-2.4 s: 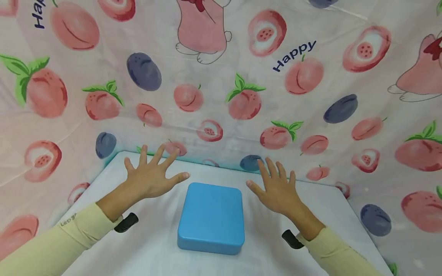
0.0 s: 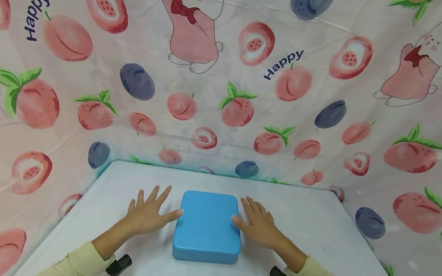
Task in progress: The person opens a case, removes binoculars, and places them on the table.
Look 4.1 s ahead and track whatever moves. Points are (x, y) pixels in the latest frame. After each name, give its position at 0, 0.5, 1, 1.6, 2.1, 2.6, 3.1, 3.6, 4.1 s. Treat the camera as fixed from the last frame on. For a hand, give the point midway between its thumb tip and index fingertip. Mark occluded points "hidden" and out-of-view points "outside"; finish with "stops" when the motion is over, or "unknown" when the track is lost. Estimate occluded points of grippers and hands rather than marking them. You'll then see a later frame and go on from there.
left hand: (178, 198) (181, 198) (182, 204) (184, 212) (183, 215) (184, 214) (185, 214) (187, 212) (187, 211)
right hand: (238, 207) (236, 209) (236, 211) (237, 218) (238, 222) stops

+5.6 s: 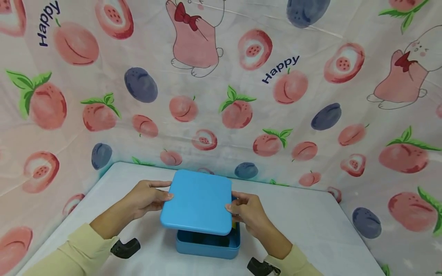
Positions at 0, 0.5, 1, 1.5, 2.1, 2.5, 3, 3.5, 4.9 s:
blue square case lid: (198, 201) (186, 191) (172, 185) (161, 183) (148, 184) (141, 188) (137, 193) (132, 196) (130, 203)
left hand: (174, 189) (162, 180) (149, 175) (139, 175) (126, 177) (120, 181) (117, 184) (112, 188) (111, 194)
right hand: (229, 198) (217, 188) (203, 181) (192, 180) (179, 181) (173, 185) (168, 189) (165, 194) (164, 203)

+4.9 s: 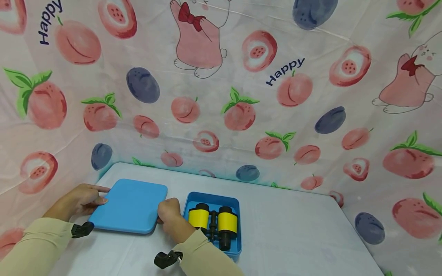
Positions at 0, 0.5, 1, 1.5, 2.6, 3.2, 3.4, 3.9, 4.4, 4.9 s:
yellow and black binoculars: (213, 223) (213, 223) (213, 223) (213, 223) (213, 223) (212, 222) (211, 222) (210, 221) (216, 219) (223, 216)
left hand: (111, 195) (108, 196) (105, 194) (149, 184) (187, 207) stops

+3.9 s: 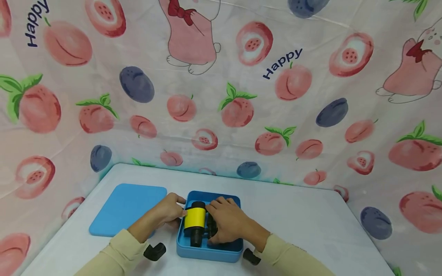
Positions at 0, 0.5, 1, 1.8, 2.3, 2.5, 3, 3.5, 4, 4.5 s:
yellow and black binoculars: (209, 221) (215, 218) (222, 215) (236, 209) (243, 207) (247, 207) (254, 205) (263, 204) (268, 203) (275, 203)
right hand: (207, 223) (213, 219) (219, 216) (234, 211) (241, 208) (245, 207) (253, 206) (261, 205) (267, 205) (273, 203)

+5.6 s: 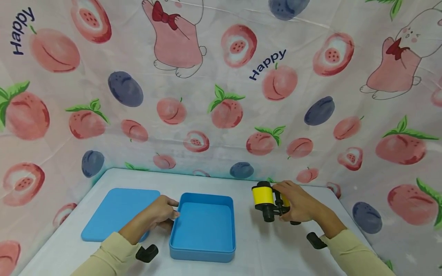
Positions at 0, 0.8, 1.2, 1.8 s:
yellow and black binoculars: (278, 202) (279, 206) (279, 209) (278, 212)
right hand: (275, 202) (277, 206) (276, 209) (275, 213)

